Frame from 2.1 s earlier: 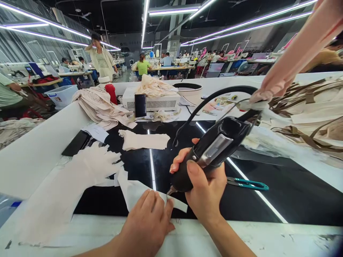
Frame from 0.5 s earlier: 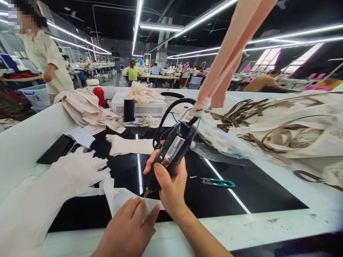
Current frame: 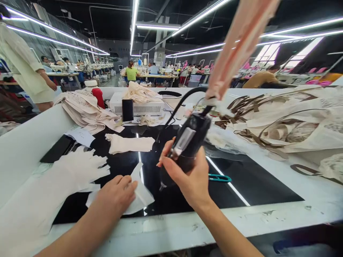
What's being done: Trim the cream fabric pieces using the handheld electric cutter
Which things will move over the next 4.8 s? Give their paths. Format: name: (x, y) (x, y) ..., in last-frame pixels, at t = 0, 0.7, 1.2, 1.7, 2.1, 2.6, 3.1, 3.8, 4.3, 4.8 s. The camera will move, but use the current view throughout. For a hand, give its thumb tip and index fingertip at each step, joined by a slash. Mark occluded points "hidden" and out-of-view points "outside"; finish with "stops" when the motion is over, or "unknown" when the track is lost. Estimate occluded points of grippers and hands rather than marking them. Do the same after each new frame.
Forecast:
black handheld electric cutter: (186, 145) (195, 147) (191, 149) (192, 155) (194, 159) (185, 152) (182, 150) (179, 151) (178, 151) (174, 145)
cream fabric piece: (135, 194) (138, 183) (136, 180) (136, 181) (137, 187) (137, 191) (138, 193) (141, 204) stops
left hand: (128, 187)/(135, 185) (134, 192)/(144, 200) (148, 194)/(153, 198) (151, 198)/(154, 193) (146, 205)/(153, 198) (146, 204)/(152, 199) (146, 204)/(152, 199) (140, 204)/(142, 195) (135, 200)/(140, 193) (137, 202)/(142, 194)
right hand: (157, 153)/(172, 149) (168, 150)/(179, 149) (167, 153)/(178, 148) (164, 159)/(176, 154) (169, 166)/(177, 156) (160, 159)/(170, 148) (157, 155)/(167, 148) (154, 156)/(165, 148) (153, 155)/(164, 149) (151, 150)/(162, 146)

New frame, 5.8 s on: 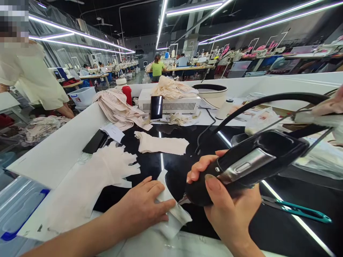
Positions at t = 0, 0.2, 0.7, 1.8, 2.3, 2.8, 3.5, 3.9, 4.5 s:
black handheld electric cutter: (245, 166) (243, 165) (235, 158) (234, 160) (236, 161) (235, 156) (227, 155) (229, 156) (224, 156)
cream fabric piece: (170, 218) (171, 219) (174, 226) (166, 220) (165, 220) (167, 223) (169, 227) stops
left hand: (169, 216)/(172, 203) (170, 218)/(173, 203) (174, 220)/(177, 206) (152, 179)/(168, 188) (147, 182)/(167, 195) (149, 186)/(170, 198) (155, 188)/(176, 197) (170, 210)/(175, 188) (171, 216)/(175, 186)
right hand: (204, 168)/(216, 157) (204, 167)/(215, 155) (194, 160)/(209, 156) (193, 161)/(210, 158) (193, 162)/(211, 158) (196, 157)/(213, 152) (190, 155)/(207, 152) (189, 157)/(208, 154) (188, 157)/(206, 151)

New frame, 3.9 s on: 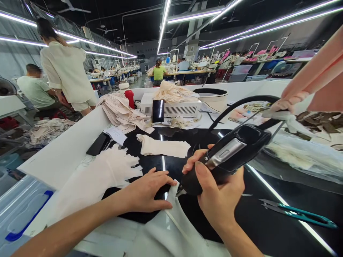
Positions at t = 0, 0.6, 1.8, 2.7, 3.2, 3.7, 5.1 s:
black handheld electric cutter: (226, 156) (222, 156) (219, 155) (258, 148) (295, 141) stops
cream fabric piece: (171, 227) (173, 228) (175, 229) (177, 200) (211, 230) (183, 210) (165, 147)
left hand: (172, 211)/(176, 189) (173, 216)/(176, 187) (176, 216)/(176, 196) (178, 205)/(177, 192) (209, 223)/(199, 224) (171, 175)/(174, 174) unknown

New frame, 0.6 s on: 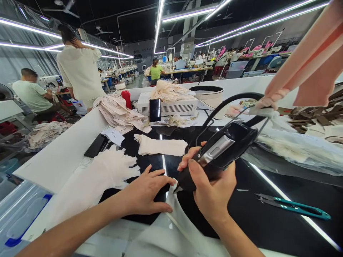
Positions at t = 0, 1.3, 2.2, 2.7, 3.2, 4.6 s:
black handheld electric cutter: (217, 153) (214, 153) (251, 144) (285, 136) stops
cream fabric piece: (171, 228) (173, 229) (176, 199) (206, 229) (177, 211) (162, 147)
left hand: (172, 216)/(175, 187) (175, 216)/(175, 196) (178, 204)/(176, 191) (207, 222)/(197, 223) (167, 174)/(172, 174) unknown

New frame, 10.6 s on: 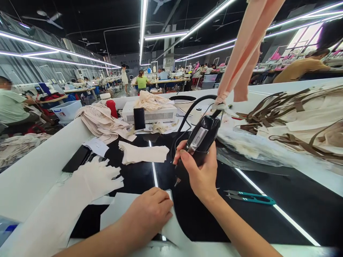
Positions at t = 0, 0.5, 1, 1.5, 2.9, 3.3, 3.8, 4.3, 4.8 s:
cream fabric piece: (153, 216) (151, 217) (151, 218) (149, 217) (146, 217) (147, 217) (139, 199) (132, 198) (132, 198)
left hand: (169, 207)/(168, 214) (171, 209)/(166, 221) (172, 208)/(169, 218) (173, 210)/(171, 210) (164, 208)/(172, 210) (166, 208)/(171, 208) (151, 188)/(154, 189) (181, 223)/(178, 212) (178, 220)/(174, 210)
right hand: (176, 147)/(190, 143) (175, 150)/(184, 147) (175, 152)/(181, 149) (174, 153)/(182, 149) (170, 154)/(180, 149) (168, 155)/(177, 150) (193, 158)/(198, 145) (196, 164)/(200, 150) (194, 164)/(199, 151)

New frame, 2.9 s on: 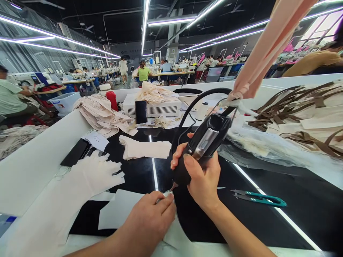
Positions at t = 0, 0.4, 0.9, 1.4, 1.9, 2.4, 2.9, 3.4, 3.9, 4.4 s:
black handheld electric cutter: (203, 146) (198, 148) (232, 154) (239, 160) (233, 159) (238, 164) (242, 165) (244, 163) (219, 151) (230, 155)
cream fabric piece: (147, 213) (148, 212) (140, 195) (133, 194) (133, 194) (133, 194) (134, 193) (137, 191) stops
left hand: (166, 204)/(174, 206) (167, 204)/(172, 204) (152, 183)/(156, 185) (183, 221)/(181, 210) (181, 218)/(176, 207) (180, 217)/(176, 208) (173, 212)/(173, 210) (172, 212)/(169, 209) stops
right hand: (176, 151)/(188, 146) (174, 152)/(184, 147) (206, 158)/(210, 142) (209, 164)/(212, 148) (207, 165)/(211, 149) (211, 172)/(213, 151) (211, 173)/(215, 152) (213, 167)/(217, 150) (189, 156)/(198, 145) (201, 159)/(209, 146)

